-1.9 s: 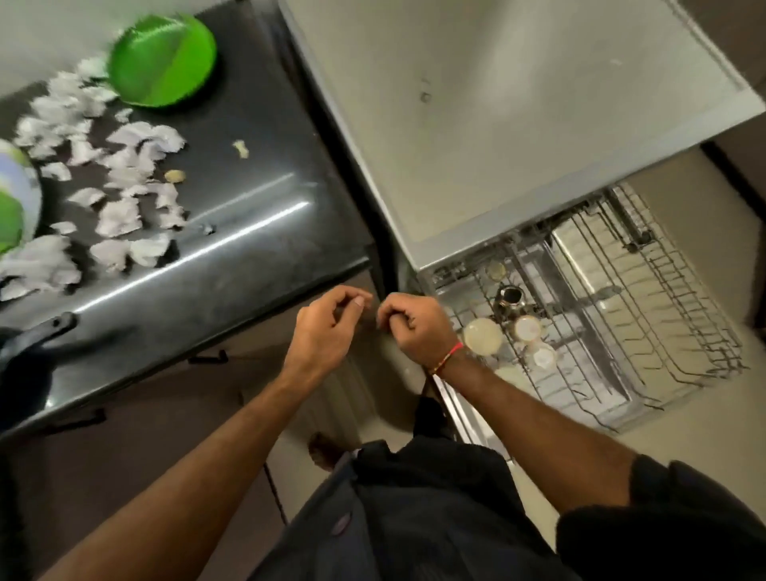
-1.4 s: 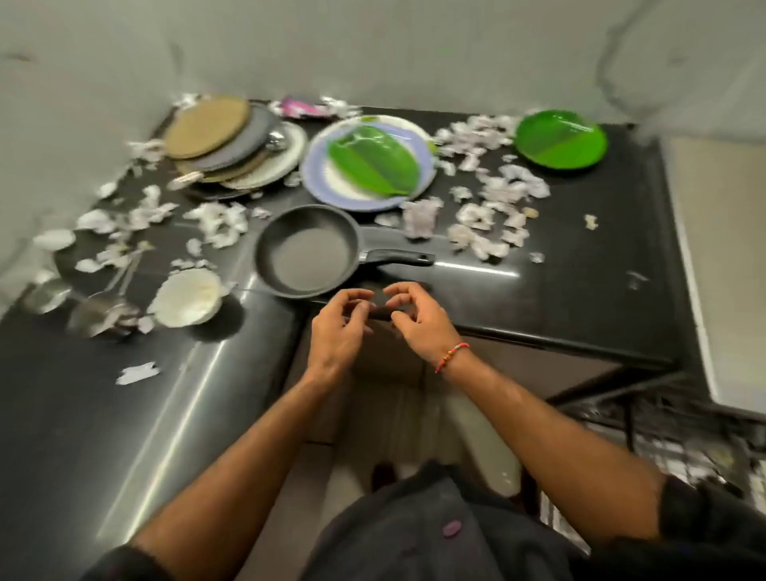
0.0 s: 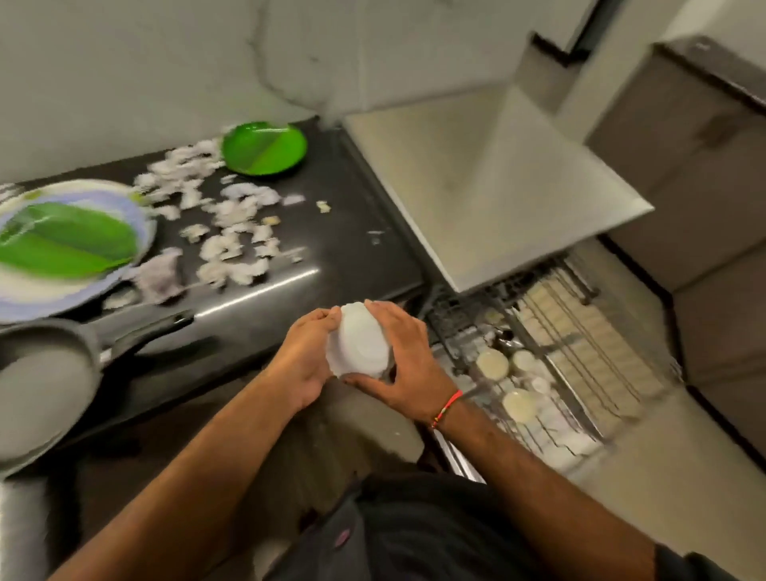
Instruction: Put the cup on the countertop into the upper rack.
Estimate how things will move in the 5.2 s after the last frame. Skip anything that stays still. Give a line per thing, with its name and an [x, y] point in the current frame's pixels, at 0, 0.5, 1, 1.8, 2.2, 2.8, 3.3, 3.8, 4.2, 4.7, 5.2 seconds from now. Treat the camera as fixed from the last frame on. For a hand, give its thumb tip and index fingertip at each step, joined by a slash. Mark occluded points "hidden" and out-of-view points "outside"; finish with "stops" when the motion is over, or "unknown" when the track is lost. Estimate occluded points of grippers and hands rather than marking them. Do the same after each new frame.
small white bowl: [359, 341] [599, 337] [609, 369] [619, 358] stops
large steel measuring cup: outside outside outside outside outside outside outside outside outside [230, 374] [515, 318]
left hand: [350, 310]/[364, 314] [587, 318]/[581, 322] [609, 331]/[604, 336] [614, 333]/[606, 338] [598, 314]/[598, 317] [345, 315]/[356, 306] outside outside outside [194, 317]/[216, 353] [535, 293]/[529, 294]
right hand: [357, 373]/[382, 303] [586, 344]/[615, 328] [597, 360]/[620, 366] [616, 356]/[633, 360] [603, 343]/[603, 336] [381, 310]/[374, 295] [37, 475]/[4, 461] outside outside [286, 327]/[277, 312] [586, 345]/[576, 343]

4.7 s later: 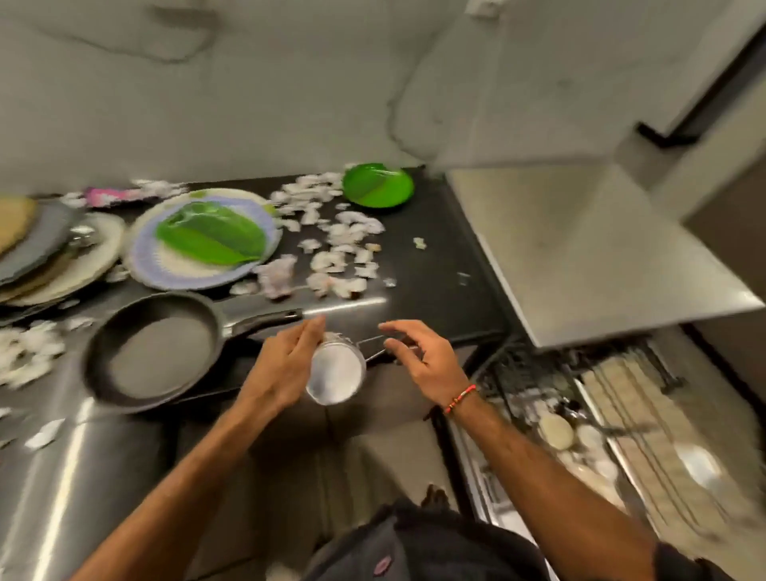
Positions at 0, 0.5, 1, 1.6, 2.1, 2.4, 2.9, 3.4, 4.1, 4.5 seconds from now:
large steel measuring cup: [334, 371] [618, 386] [682, 393] [625, 376] [623, 382] stops
small steel measuring cup: outside outside outside outside outside outside outside outside outside [27, 438]
left hand: [322, 315]/[330, 350] [627, 364]/[618, 364] [687, 390]/[676, 389] [644, 362]/[638, 363] [570, 332]/[575, 335] [424, 322]/[434, 321] [117, 426]/[126, 419] outside outside [9, 396]/[58, 421]
right hand: [387, 341]/[381, 326] [675, 433]/[664, 429] [688, 443]/[692, 437] [658, 423]/[655, 420] [629, 341]/[616, 340] [463, 313]/[454, 316] [193, 381]/[180, 387] [6, 489]/outside [3, 471]/outside [127, 409]/[114, 388]

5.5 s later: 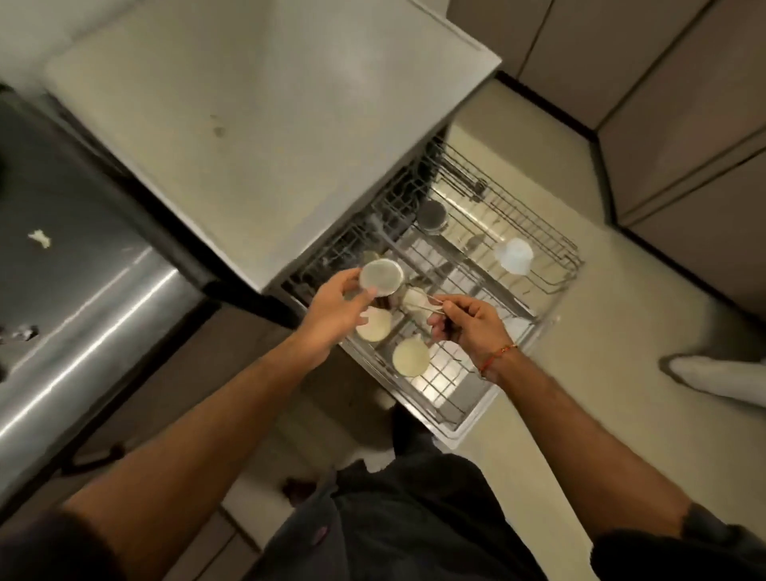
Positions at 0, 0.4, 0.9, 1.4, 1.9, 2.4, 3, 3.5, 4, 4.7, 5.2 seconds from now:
small steel measuring cup: [382, 278] [468, 245] [462, 247] stops
left hand: [379, 284]/[371, 268] [453, 258]/[442, 245] [437, 270]/[429, 263] [386, 275]/[393, 269] [15, 461]/[19, 444] outside outside outside outside outside [67, 491]/[38, 461]
right hand: [449, 307]/[436, 303] [488, 282]/[485, 277] [494, 270]/[487, 273] [444, 252]/[435, 241] [90, 389]/[60, 404] outside outside outside outside outside [97, 396]/[55, 376]

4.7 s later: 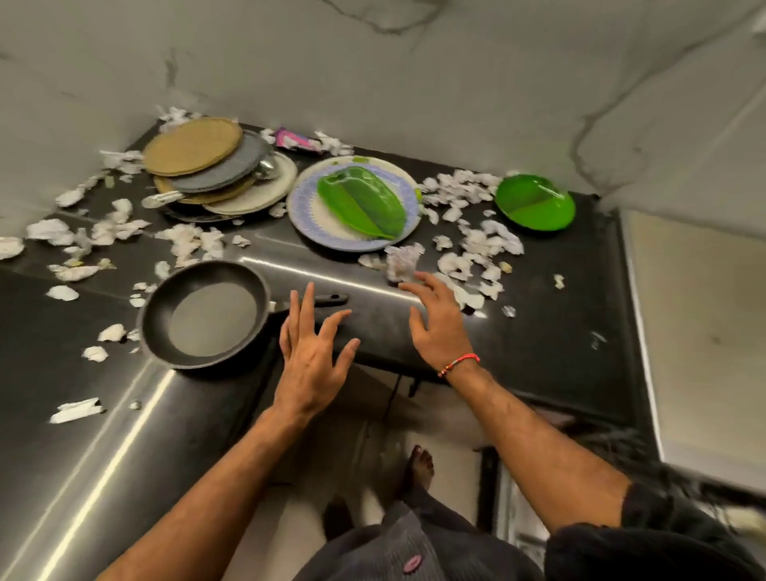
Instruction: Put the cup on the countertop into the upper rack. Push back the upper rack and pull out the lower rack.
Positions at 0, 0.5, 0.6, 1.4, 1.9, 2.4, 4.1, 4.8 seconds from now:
upper dishwasher wire rack: outside outside outside outside outside outside [685, 451] [692, 455]
left hand: [353, 345]/[346, 314] [499, 434]/[500, 399] [532, 466]/[532, 429] outside outside outside [657, 494]/[649, 480] [574, 489]/[575, 459]
right hand: [415, 313]/[402, 289] [570, 415]/[569, 382] [615, 453]/[615, 416] outside outside outside [744, 489]/[739, 486] [635, 503]/[641, 471]

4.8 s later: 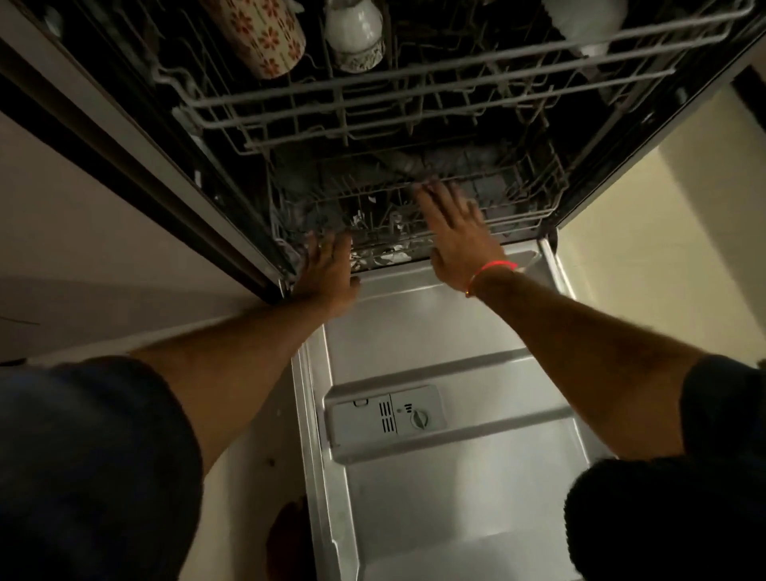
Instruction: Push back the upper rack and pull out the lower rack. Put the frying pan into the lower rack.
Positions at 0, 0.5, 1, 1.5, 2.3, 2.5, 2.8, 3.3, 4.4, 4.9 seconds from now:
lower dishwasher wire rack: [413, 198] [418, 209] [444, 287] [458, 358] [452, 378] stops
left hand: [356, 280]/[346, 233] [369, 319]/[355, 280] [355, 463]/[373, 404] outside/[395, 527] outside outside unknown
right hand: [441, 250]/[424, 188] [453, 263]/[439, 248] [472, 404]/[480, 402] [508, 550]/[522, 547] outside outside unknown

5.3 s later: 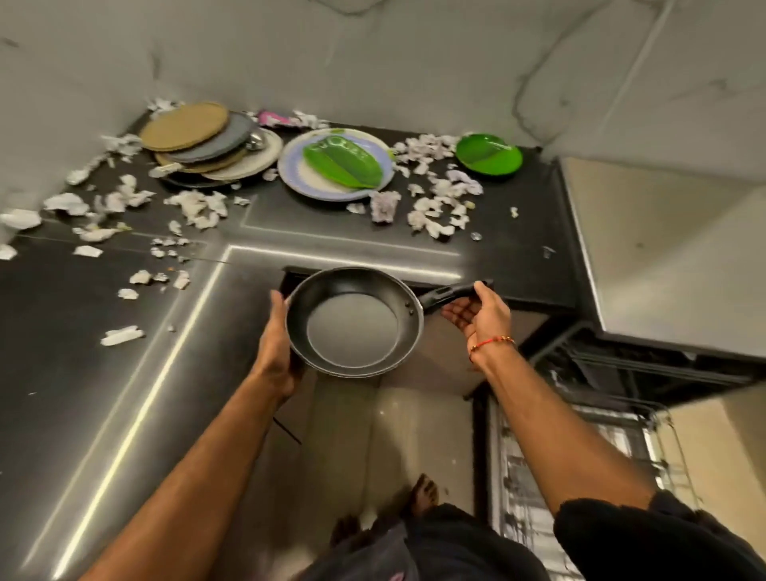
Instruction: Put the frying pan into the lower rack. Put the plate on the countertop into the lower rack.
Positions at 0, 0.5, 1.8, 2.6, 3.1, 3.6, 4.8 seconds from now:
black and blue frying pan: [354, 321] [547, 435] [611, 570] [614, 568] [609, 558] [613, 558] outside
left hand: [286, 297]/[319, 305] [482, 398]/[497, 408] [578, 560]/[577, 578] [583, 556]/[582, 570] [575, 546]/[570, 551] [578, 550]/[574, 548] [547, 401]/[543, 389]
right hand: [477, 290]/[473, 295] [645, 427]/[642, 425] [654, 577]/[651, 566] [654, 578]/[649, 571] [638, 565]/[641, 570] [639, 574]/[646, 569] [592, 399]/[584, 380]

